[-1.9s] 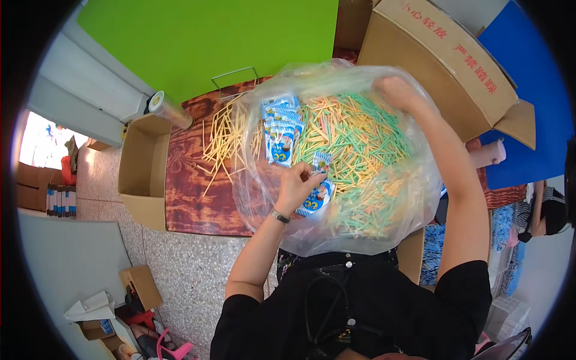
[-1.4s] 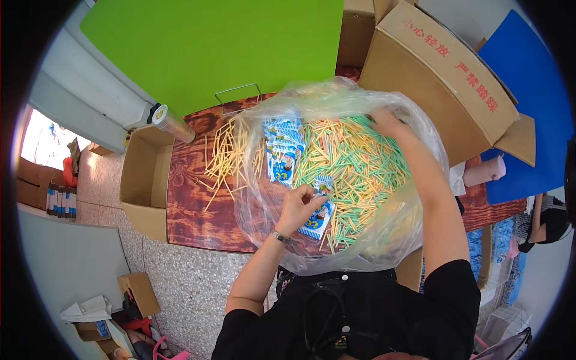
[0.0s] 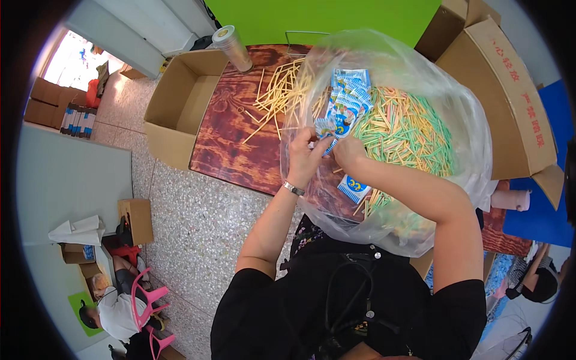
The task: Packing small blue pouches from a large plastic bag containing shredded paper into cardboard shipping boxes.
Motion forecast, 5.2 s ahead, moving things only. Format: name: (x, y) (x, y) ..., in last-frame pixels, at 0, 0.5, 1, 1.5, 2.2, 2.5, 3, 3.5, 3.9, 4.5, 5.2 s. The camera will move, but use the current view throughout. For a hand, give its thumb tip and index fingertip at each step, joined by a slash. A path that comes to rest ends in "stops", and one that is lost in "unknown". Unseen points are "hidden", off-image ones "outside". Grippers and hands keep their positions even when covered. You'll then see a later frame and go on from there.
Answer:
small blue pouch: (326, 129) (340, 135) (350, 134) (342, 119) (339, 128) stops
small blue pouch: (355, 187) (355, 187) (355, 187) (355, 187) (357, 177) (368, 166) (386, 146) (389, 144) (388, 146) (377, 140) (361, 135)
bunch of thin colored sticks: (351, 141) (360, 127) (356, 125) hidden hidden hidden hidden hidden hidden hidden hidden
bunch of thin colored sticks: hidden hidden hidden hidden hidden hidden hidden hidden hidden (435, 123) (401, 153)
left hand: (325, 139)/(316, 141) (338, 144)/(335, 136) (354, 146)/(346, 132) (329, 137)/(325, 121) (337, 137)/(331, 119) (362, 161)/(358, 153) (374, 147)/(371, 148) (381, 155)/(363, 153) (381, 158)/(365, 156) (371, 153)/(356, 153) (358, 145)/(357, 140)
right hand: (342, 155)/(347, 157) (372, 130)/(370, 123) (377, 124)/(361, 106) (355, 119)/(355, 111) (365, 169)/(371, 158) (377, 155)/(378, 151) (390, 140)/(391, 135) (407, 138)/(405, 131) (432, 131)/(431, 119) (435, 123)/(433, 120) (396, 149)/(394, 154)

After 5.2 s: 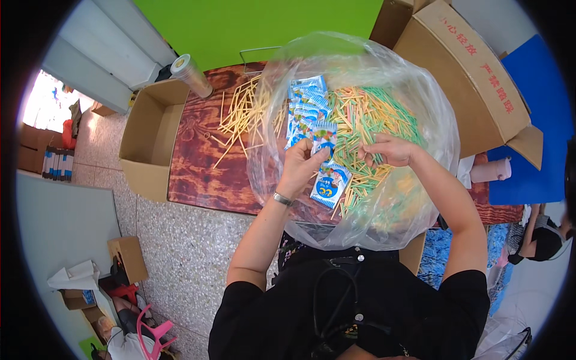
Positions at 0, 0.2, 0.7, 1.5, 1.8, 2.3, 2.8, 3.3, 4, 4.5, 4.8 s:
small blue pouch: (323, 141) (321, 136) (332, 140) (277, 136) (274, 138) (285, 144) (301, 144) (305, 145) (324, 140) (329, 133) (318, 150)
bunch of thin colored sticks: (369, 151) (360, 156) (354, 156) hidden hidden hidden (325, 125) (322, 132) (328, 128) (332, 125) hidden
left hand: (323, 151)/(322, 146) (325, 142)/(327, 134) (331, 140)/(336, 130) (285, 140)/(284, 144) (285, 141)/(284, 143) (289, 148)/(281, 149) (306, 152)/(295, 148) (315, 151)/(304, 145) (339, 144)/(331, 129) (330, 144)/(328, 134) (315, 155)/(316, 153)
right hand: (363, 148)/(362, 153) (355, 148)/(353, 154) (341, 152)/(341, 158) (314, 179)/(319, 170) (315, 168)/(318, 163) (309, 173)/(316, 169) (329, 138)/(336, 127) (337, 142)/(340, 126) (347, 141)/(334, 115) (344, 145)/(327, 108) (327, 151)/(318, 136)

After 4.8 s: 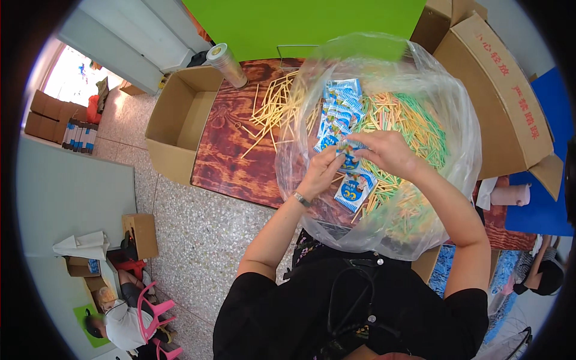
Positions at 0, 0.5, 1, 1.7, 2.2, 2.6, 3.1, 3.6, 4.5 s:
small blue pouch: (349, 153) (329, 144) (333, 135) hidden hidden hidden hidden hidden hidden
stack of filled blue pouches: (340, 112) (340, 112) (337, 113) (333, 120) (322, 134) (319, 133) (316, 142) (311, 141) (490, 293)
left hand: (344, 158)/(346, 155) (326, 150)/(318, 136) (334, 146)/(318, 117) (335, 150)/(315, 116) (330, 158)/(305, 120) (338, 160)/(307, 122) (335, 171)/(304, 132) (329, 170)/(302, 133) (448, 267)/(463, 280)
right hand: (358, 155)/(350, 140) (349, 137)/(351, 123) (363, 117)/(364, 106) (343, 105)/(344, 101) (333, 148)/(331, 111) (323, 141)/(321, 121) (328, 140)/(322, 125) (325, 135)/(318, 121) (464, 279)/(467, 273)

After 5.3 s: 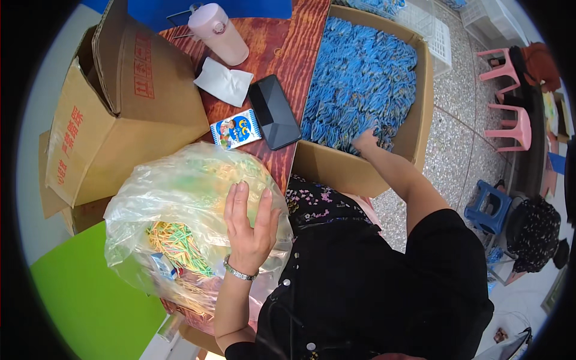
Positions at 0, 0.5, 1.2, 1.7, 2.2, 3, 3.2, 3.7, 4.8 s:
small blue pouch: hidden hidden (232, 277) (227, 284) (215, 290) (200, 280) (205, 277) (205, 281) (209, 305)
bunch of thin colored sticks: hidden hidden hidden hidden hidden hidden hidden (165, 220) (205, 265)
left hand: (270, 208)/(266, 191) (219, 240)/(197, 236) (253, 271)/(244, 268) (240, 274)/(216, 280) (216, 277)/(214, 275) (211, 266)/(215, 274) (216, 265)/(216, 269) (216, 269)/(218, 273) (216, 291)/(210, 290)
right hand: (350, 141)/(371, 132) (347, 146)/(355, 137) (228, 257)/(218, 253) (222, 254)/(215, 257) (208, 272)/(202, 271) (181, 264)/(177, 259) (183, 244)/(175, 224) (172, 223)/(167, 212) (197, 262)/(195, 258)

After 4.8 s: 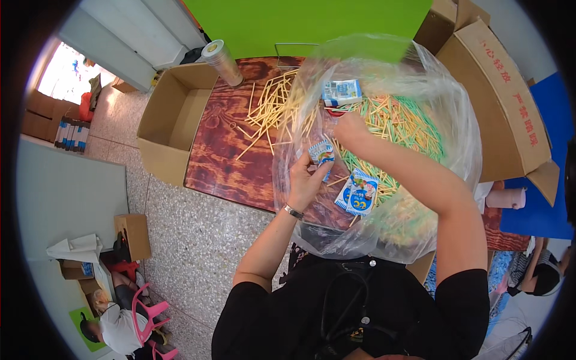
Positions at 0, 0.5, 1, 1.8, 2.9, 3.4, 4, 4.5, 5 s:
small blue pouch: (321, 156) (320, 149) (329, 151) (307, 152) (308, 147) (296, 146) (338, 119) (338, 104) (340, 105)
bunch of thin colored sticks: (337, 144) (343, 125) (343, 138) (305, 147) (302, 143) (296, 141) hidden hidden hidden
left hand: (330, 164)/(326, 153) (324, 159)/(317, 149) (332, 156)/(327, 145) (313, 163)/(308, 147) (312, 158)/(313, 143) (292, 155)/(294, 146) (326, 135)/(330, 121) (330, 142)/(328, 130) (353, 191)/(351, 178)
right hand: (344, 136)/(347, 134) (347, 128)/(348, 121) (355, 140)/(358, 134) (333, 139)/(322, 135) (335, 157)/(328, 150) (382, 128)/(374, 118) (354, 123)/(348, 110) (351, 98)/(350, 94) (368, 184)/(372, 172)

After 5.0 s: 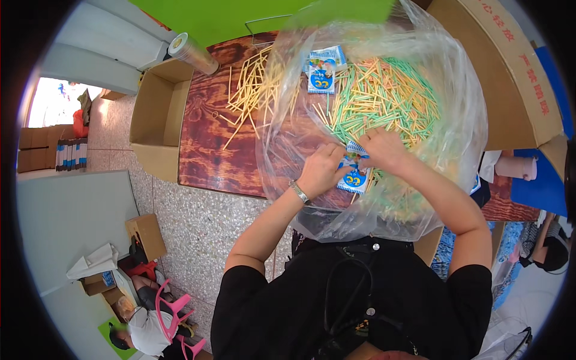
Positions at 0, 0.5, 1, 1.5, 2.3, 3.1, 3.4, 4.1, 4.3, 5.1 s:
small blue pouch: (355, 163) (360, 159) (371, 143) (361, 124) (360, 121) (338, 131) (297, 133) (318, 129) (326, 124) (351, 130)
bunch of thin green sticks: hidden hidden hidden hidden hidden (387, 91) (375, 94) (339, 104) (331, 106) (373, 117)
left hand: (347, 167)/(343, 154) (357, 158)/(351, 140) (369, 141)/(362, 143) (358, 136)/(358, 131) (355, 131)/(356, 127) (339, 135)/(338, 131) (305, 135)/(301, 127) (321, 134)/(318, 122) (332, 136)/(331, 124) (348, 139)/(344, 134)
right hand: (363, 158)/(366, 145) (374, 149)/(369, 141) (377, 136)/(375, 129) (421, 65)/(422, 65) (412, 76)/(413, 71) (382, 98)/(382, 100) (328, 106)/(330, 103) (346, 108)/(343, 99) (339, 112)/(336, 100) (367, 128)/(366, 116)

